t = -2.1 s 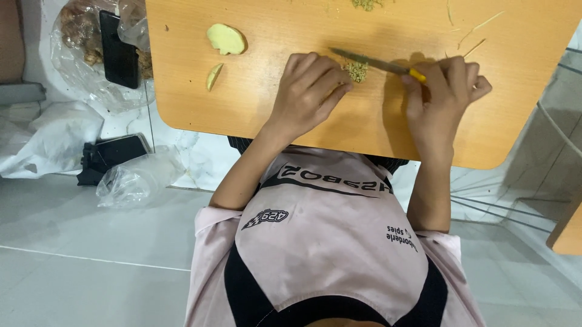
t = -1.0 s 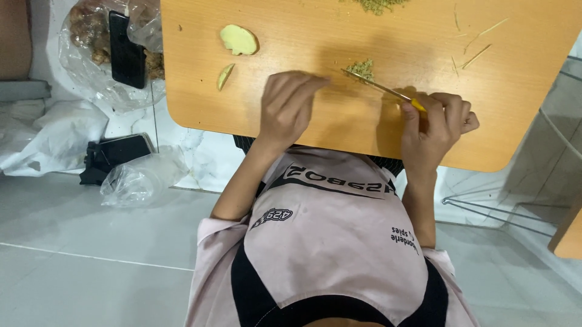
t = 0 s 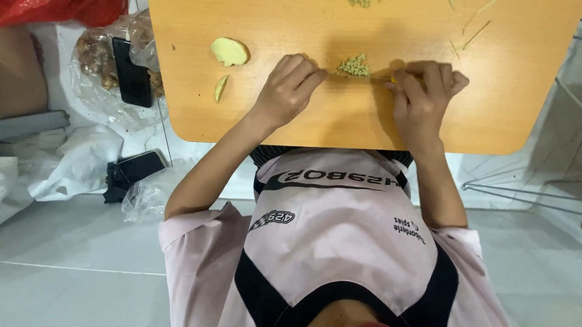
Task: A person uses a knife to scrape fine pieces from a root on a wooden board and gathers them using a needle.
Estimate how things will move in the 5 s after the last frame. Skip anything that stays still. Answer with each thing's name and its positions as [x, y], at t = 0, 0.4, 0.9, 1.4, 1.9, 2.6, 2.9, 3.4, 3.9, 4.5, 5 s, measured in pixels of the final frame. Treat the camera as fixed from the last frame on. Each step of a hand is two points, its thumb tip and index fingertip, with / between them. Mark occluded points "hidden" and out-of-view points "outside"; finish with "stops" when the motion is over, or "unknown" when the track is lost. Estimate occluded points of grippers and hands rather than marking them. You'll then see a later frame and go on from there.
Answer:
yellow-handled knife: [382, 78] [386, 79] [388, 72] [387, 49] [391, 50] [400, 70] [416, 69] [408, 81] [399, 95] [400, 106] [403, 114]
small pile of minced ginger: [354, 65] [354, 65] [354, 65] [354, 65] [354, 65] [354, 65] [354, 65] [354, 65] [354, 65] [348, 72] [346, 77]
left hand: [318, 72]/[325, 73] [320, 68]/[322, 71] [323, 68]/[318, 74] [319, 69]/[321, 70] [330, 72]/[324, 83] [256, 93]/[256, 83] [318, 106]/[293, 65] [343, 79]/[350, 59] [377, 113]/[374, 58] [344, 88]/[354, 73] [358, 90]/[359, 55]
right hand: [394, 75]/[390, 70] [391, 73]/[390, 72] [389, 63]/[390, 65] [384, 41]/[384, 43] [394, 45]/[396, 51] [401, 69]/[404, 67] [419, 76]/[424, 69] [410, 88]/[418, 89] [400, 104]/[408, 107] [401, 126]/[416, 120] [408, 138]/[422, 132]

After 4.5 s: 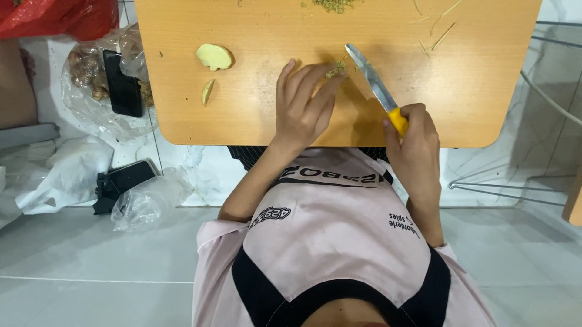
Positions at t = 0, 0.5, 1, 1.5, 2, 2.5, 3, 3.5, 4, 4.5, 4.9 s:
yellow-handled knife: [387, 103] [390, 110] [420, 106] [494, 54] [437, 21] [438, 57] [383, 104] [414, 100] [444, 86] [396, 95] [384, 105]
long thin ginger sliver: [443, 35] [443, 35] [443, 35] [443, 35] [409, 69] [377, 99] [349, 127] [320, 112] [307, 102] [290, 95] [290, 95]
short thin ginger sliver: [424, 48] [424, 48] [424, 48] [424, 48] [398, 77] [374, 104] [352, 129] [375, 118] [399, 107] [352, 126] [341, 131]
left hand: [332, 86]/[341, 71] [345, 89]/[346, 55] [331, 73]/[345, 51] [330, 70]/[337, 46] [334, 84]/[346, 67] [362, 92]/[367, 69] [347, 127]/[348, 123] [318, 112]/[322, 107] [307, 107]/[308, 102] [317, 116]/[316, 106] [340, 134]/[341, 128]
right hand: [388, 122]/[402, 115] [395, 133]/[408, 125] [420, 129]/[437, 128] [462, 64]/[471, 66] [417, 46]/[431, 45] [390, 83]/[397, 74] [351, 132]/[350, 129] [379, 123]/[380, 122] [407, 104]/[405, 101] [358, 130]/[361, 125] [341, 137]/[351, 128]

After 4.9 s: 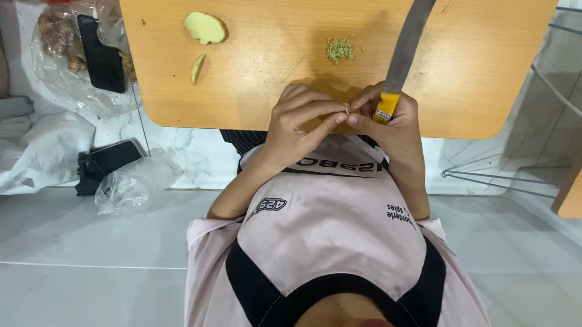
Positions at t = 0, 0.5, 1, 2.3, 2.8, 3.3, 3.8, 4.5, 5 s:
yellow-handled knife: [394, 84] [383, 89] [327, 81] [343, 98] [340, 96] [352, 97] [344, 100] [341, 98] [336, 95]
short thin ginger sliver: [347, 111] [339, 114] [285, 96] hidden hidden hidden hidden [311, 81] [313, 81]
left hand: [345, 114]/[347, 107] [334, 117]/[338, 113] [281, 94]/[281, 96] [309, 75]/[311, 79] [312, 75]/[314, 74] [313, 77]/[314, 79] stops
right hand: [345, 118]/[356, 109] [335, 120]/[345, 113] [318, 103]/[311, 107] [356, 117]/[348, 89] [353, 115]/[342, 89] [362, 115]/[354, 90] [356, 119]/[348, 94] [351, 112]/[343, 91] [346, 110]/[337, 88]

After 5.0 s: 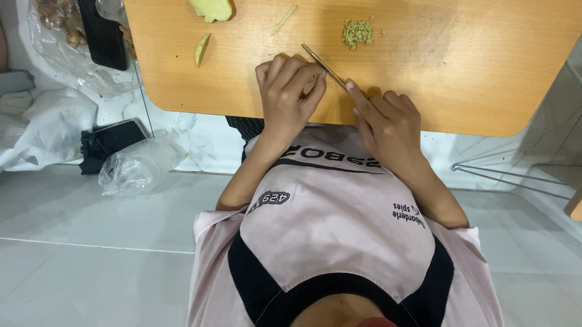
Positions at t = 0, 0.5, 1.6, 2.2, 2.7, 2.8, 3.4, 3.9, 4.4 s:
yellow-handled knife: [348, 88] [358, 84] [357, 85] [390, 66] [369, 67] [372, 65] [388, 53] [392, 47] [392, 45]
left hand: [324, 73]/[322, 73] [327, 73]/[328, 64] [331, 81]/[335, 71] [342, 49]/[341, 52] [331, 50]/[340, 35] [326, 47]/[332, 37] [330, 48]/[331, 50] [333, 46]/[333, 51] [334, 45]/[332, 53]
right hand: [359, 105]/[349, 81] [369, 102]/[361, 78] [365, 101]/[353, 80] [397, 85]/[394, 58] [387, 77]/[369, 63] [390, 71]/[373, 59] [394, 51]/[378, 43] [403, 47]/[382, 37] [396, 45]/[381, 32]

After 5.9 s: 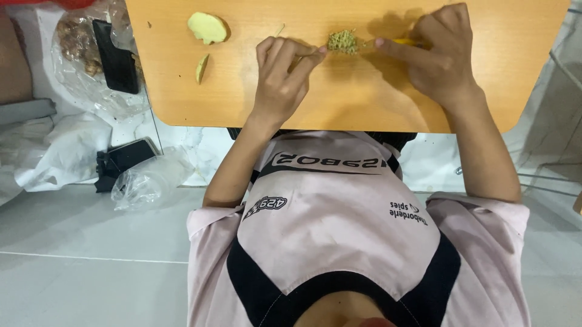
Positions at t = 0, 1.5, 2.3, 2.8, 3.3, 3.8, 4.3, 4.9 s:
yellow-handled knife: [382, 42] [384, 51] [379, 43] [382, 44] [381, 29] [382, 38] [381, 51] [378, 52]
left hand: [321, 53]/[325, 51] [323, 55]/[323, 55] [321, 47]/[316, 57] [321, 49]/[317, 61] [312, 29]/[320, 32] [311, 40]/[319, 42] [311, 56]/[319, 59] [314, 53]/[314, 59]
right hand: [389, 39]/[375, 41] [385, 43]/[380, 46] [381, 40]/[371, 37] [380, 40]/[376, 40] [390, 25]/[374, 24] [373, 37]/[371, 36] [380, 47]/[369, 48] [379, 47]/[369, 45]

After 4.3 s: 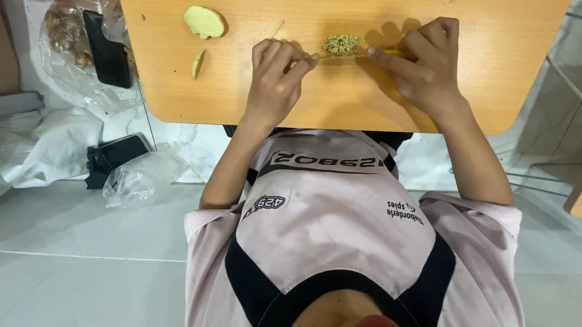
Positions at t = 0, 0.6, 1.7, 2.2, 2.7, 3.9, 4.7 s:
yellow-handled knife: [379, 54] [376, 55] [381, 46] [380, 46] [377, 45] stops
left hand: [309, 58]/[317, 61] [312, 54]/[313, 61] [314, 48]/[314, 54] stops
right hand: [379, 49]/[368, 50] [377, 49]/[368, 47] [374, 41]/[365, 36] [375, 43]/[363, 37] [375, 40]/[364, 40] [383, 34]/[365, 37] [368, 33]/[371, 38]

